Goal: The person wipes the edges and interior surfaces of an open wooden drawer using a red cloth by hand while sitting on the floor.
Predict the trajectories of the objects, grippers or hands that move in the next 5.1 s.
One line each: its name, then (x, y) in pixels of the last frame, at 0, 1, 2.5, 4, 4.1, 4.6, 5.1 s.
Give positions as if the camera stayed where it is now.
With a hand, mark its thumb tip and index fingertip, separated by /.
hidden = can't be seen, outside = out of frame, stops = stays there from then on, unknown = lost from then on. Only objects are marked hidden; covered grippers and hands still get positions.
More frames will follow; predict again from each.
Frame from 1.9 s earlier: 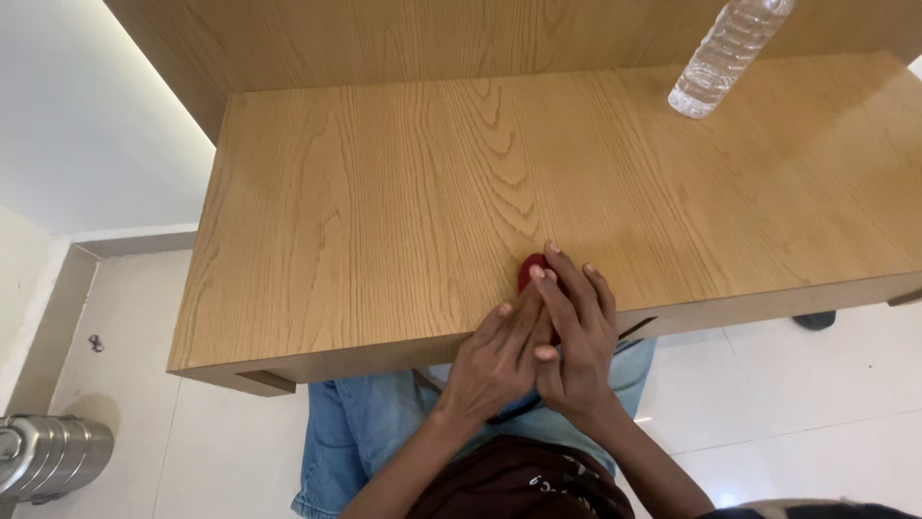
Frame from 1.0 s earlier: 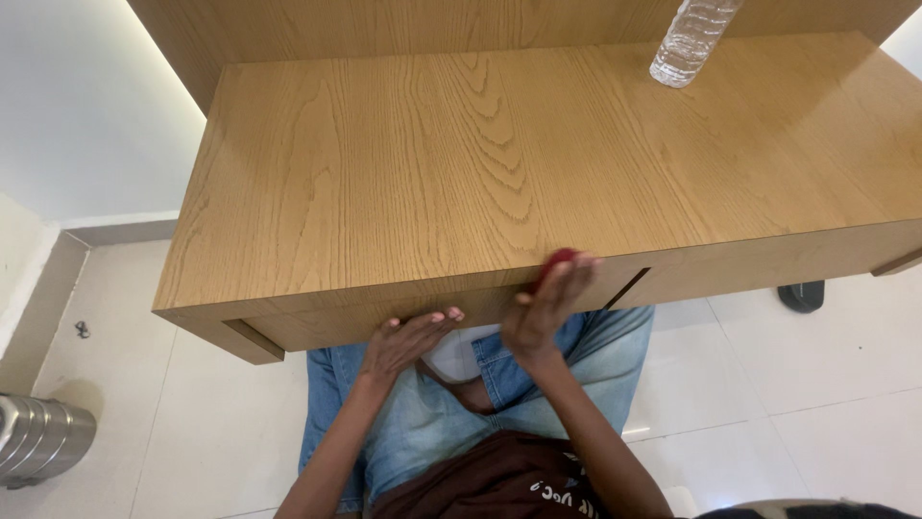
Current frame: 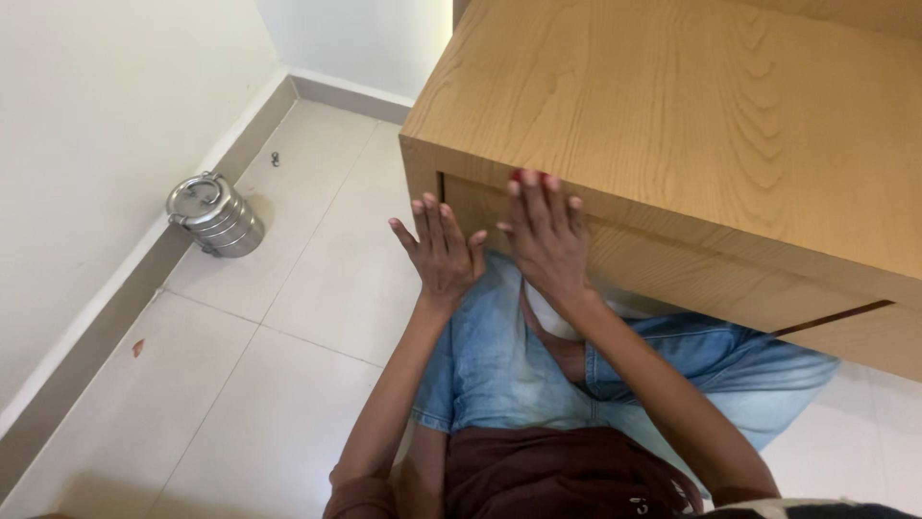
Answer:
red cloth: (527, 179) hidden (812, 290) outside outside outside outside
left hand: (480, 232)/(441, 207) (454, 225)/(427, 193) (614, 252)/(618, 218) (638, 240)/(661, 179) (660, 235)/(660, 154) (648, 210)/(623, 148) unknown
right hand: (501, 219)/(518, 178) (504, 247)/(474, 213) (770, 294)/(823, 285) outside outside (908, 246)/outside outside

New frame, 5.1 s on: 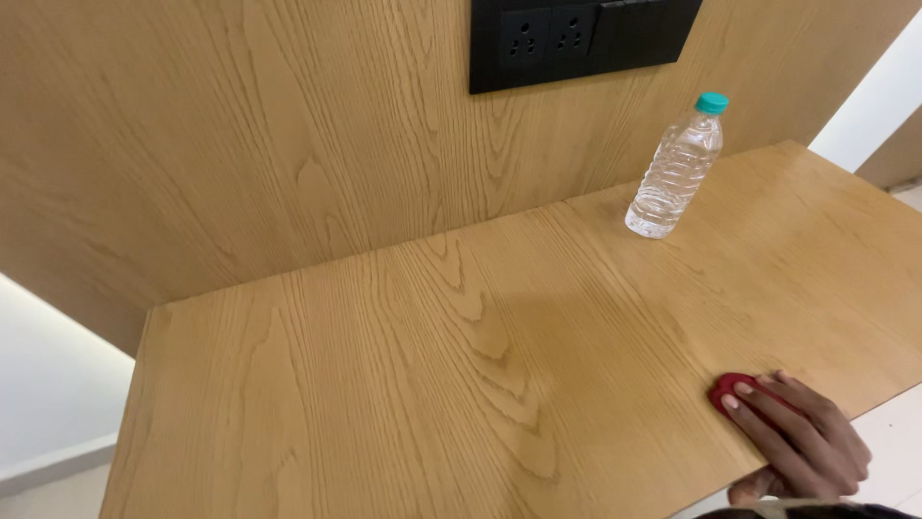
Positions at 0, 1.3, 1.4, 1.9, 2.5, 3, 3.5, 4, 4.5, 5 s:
red cloth: (736, 392) (739, 406) (759, 408) outside outside outside outside hidden hidden hidden
right hand: (721, 460)/(736, 388) (775, 412)/(742, 399) (799, 409)/(767, 404) outside outside outside outside outside outside outside

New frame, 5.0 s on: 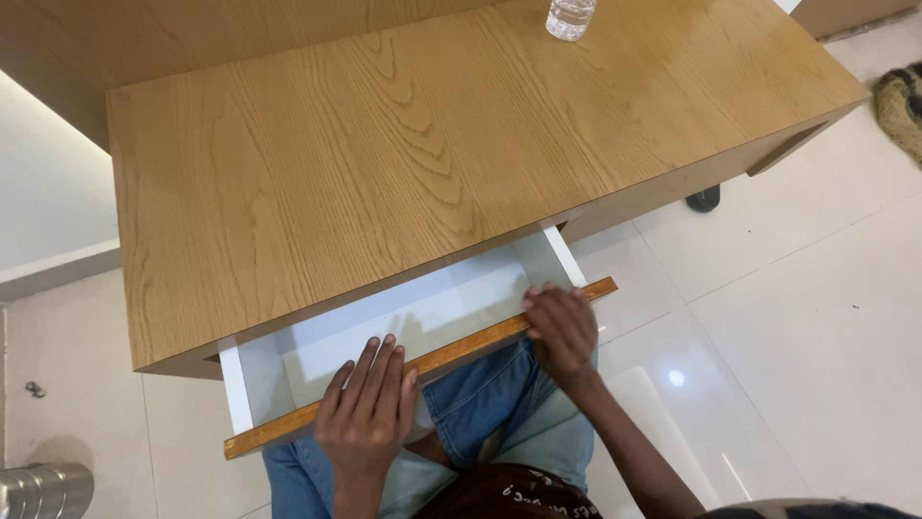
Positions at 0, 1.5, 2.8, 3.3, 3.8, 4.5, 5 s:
red cloth: hidden hidden (516, 319) (319, 425) hidden hidden hidden
left hand: (406, 365)/(399, 353) (405, 363)/(357, 320) (410, 433)/(327, 375) (324, 500)/(251, 469) (351, 505)/(291, 433) (391, 434)/(351, 383) (293, 500)/(272, 451)
right hand: (522, 326)/(520, 304) (558, 306)/(560, 269) (537, 361)/(515, 317) (334, 486)/(286, 455) (341, 482)/(314, 449) (613, 329)/(589, 312) (482, 382)/(455, 362)

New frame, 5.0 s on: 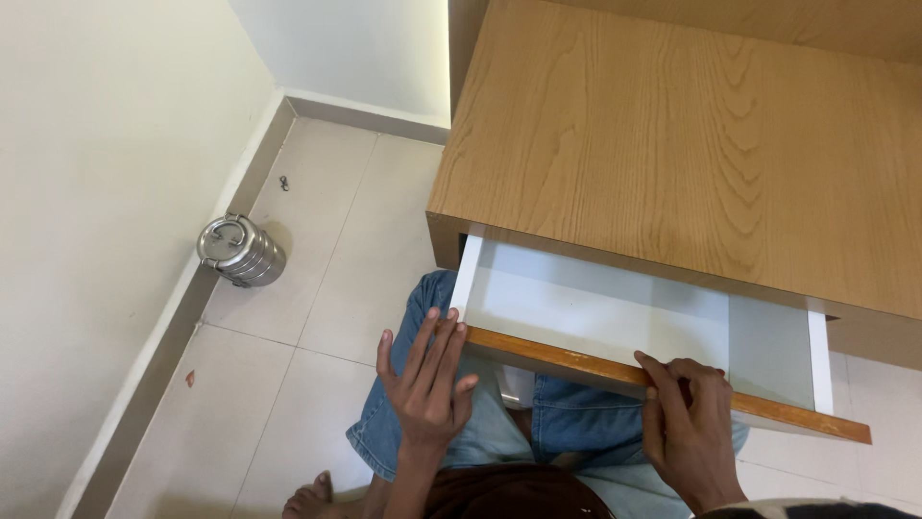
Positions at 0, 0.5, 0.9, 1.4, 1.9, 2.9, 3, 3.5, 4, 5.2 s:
red cloth: hidden (506, 357) (471, 339) (709, 399) (767, 434) (742, 428) (658, 401) (441, 353) (645, 402) (482, 396)
wooden drawer with white interior: (648, 332) (626, 350) (642, 352) (628, 337) (621, 342) (634, 351) (634, 351) (634, 351) (598, 333) (657, 410)
left hand: (472, 369)/(462, 324) (437, 382)/(430, 331) (443, 403)/(442, 339) (584, 371)/(559, 324) (593, 409)/(555, 339) (562, 442)/(552, 355) (530, 442)/(513, 357) (423, 450)/(402, 375) (550, 403)/(542, 364) (430, 465)/(426, 401)
right hand: (649, 391)/(639, 357) (514, 406)/(489, 365) (463, 392)/(447, 346) (714, 427)/(713, 394) (739, 456)/(739, 423) (707, 443)/(708, 413) (629, 420)/(629, 392) (410, 407)/(410, 366) (646, 431)/(625, 401) (465, 439)/(458, 407)

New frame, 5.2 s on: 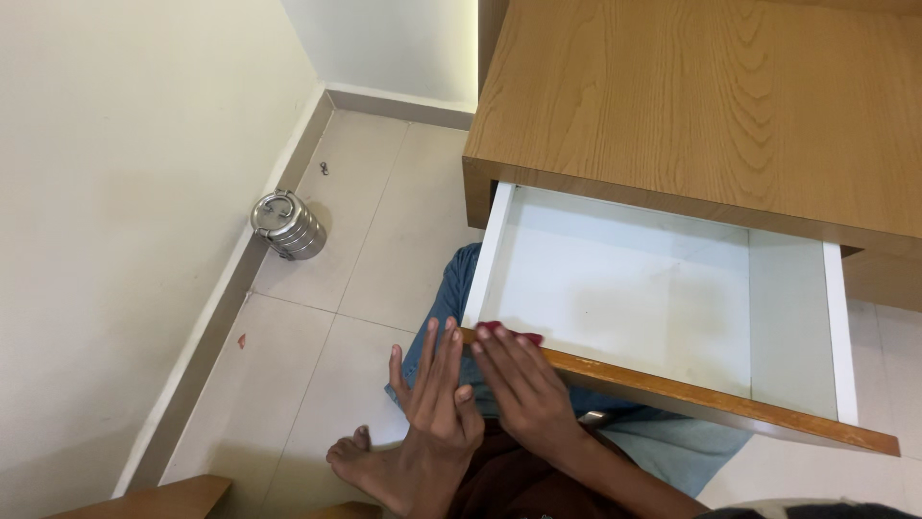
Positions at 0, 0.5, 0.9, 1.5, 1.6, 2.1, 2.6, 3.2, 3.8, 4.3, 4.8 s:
red cloth: (504, 334) (546, 352) (825, 421) (489, 332) (469, 323) (668, 383) (738, 388) (472, 324) (804, 431) (719, 422) (465, 357)
wooden drawer with white interior: (663, 303) (666, 278) (656, 296) (656, 296) (656, 296) (656, 296) (656, 296) (656, 296) (657, 311) (643, 324) (636, 331)
left hand: (458, 379)/(453, 330) (531, 373)/(523, 328) (598, 376)/(581, 339) (453, 378)/(456, 326) (446, 381)/(447, 326) (543, 379)/(537, 344) (519, 392)/(510, 342) (488, 403)/(476, 339) (529, 372)/(523, 358) (517, 399)/(513, 372) (417, 439)/(437, 369)
right hand: (489, 376)/(482, 344) (552, 394)/(539, 371) (818, 445)/(802, 423) (477, 371)/(471, 345) (458, 368)/(453, 342) (655, 396)/(649, 384) (712, 404)/(711, 383) (465, 365)/(463, 333) (798, 444)/(799, 428) (703, 435)/(699, 417) (457, 390)/(449, 366)

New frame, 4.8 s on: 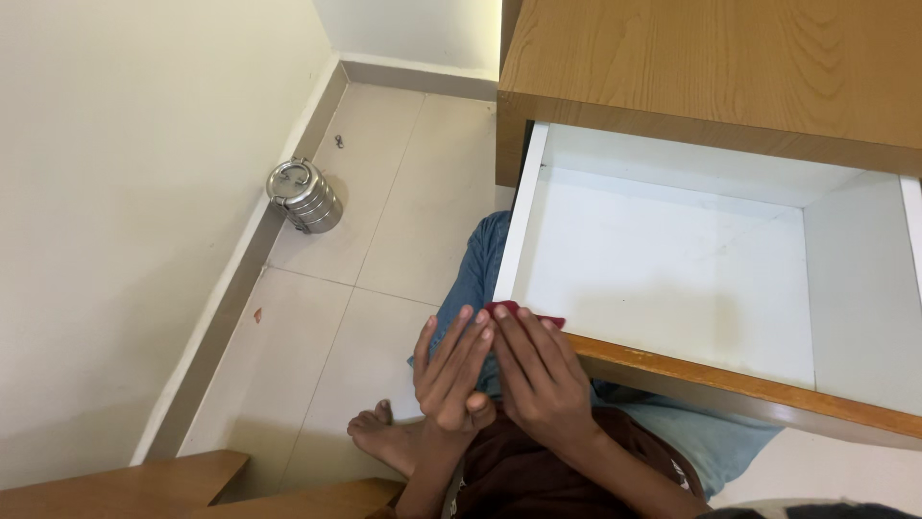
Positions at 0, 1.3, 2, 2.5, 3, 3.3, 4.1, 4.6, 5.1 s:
red cloth: (516, 314) (546, 315) (804, 368) (501, 301) (886, 378) (919, 380) (691, 355) (511, 304) outside
left hand: (476, 391)/(489, 324) (523, 381)/(519, 316) (525, 379)/(522, 313) (493, 401)/(512, 310) (597, 348)/(583, 308) (601, 357)/(582, 310) (532, 357)/(528, 291) (508, 326)/(538, 248) (626, 281)/(613, 212)
right hand: (507, 350)/(499, 323) (547, 351)/(532, 325) (777, 400)/(782, 363) (490, 345)/(488, 318) (869, 393)/(860, 373) (891, 408)/(889, 373) (674, 387)/(667, 365) (506, 360)/(487, 326) outside

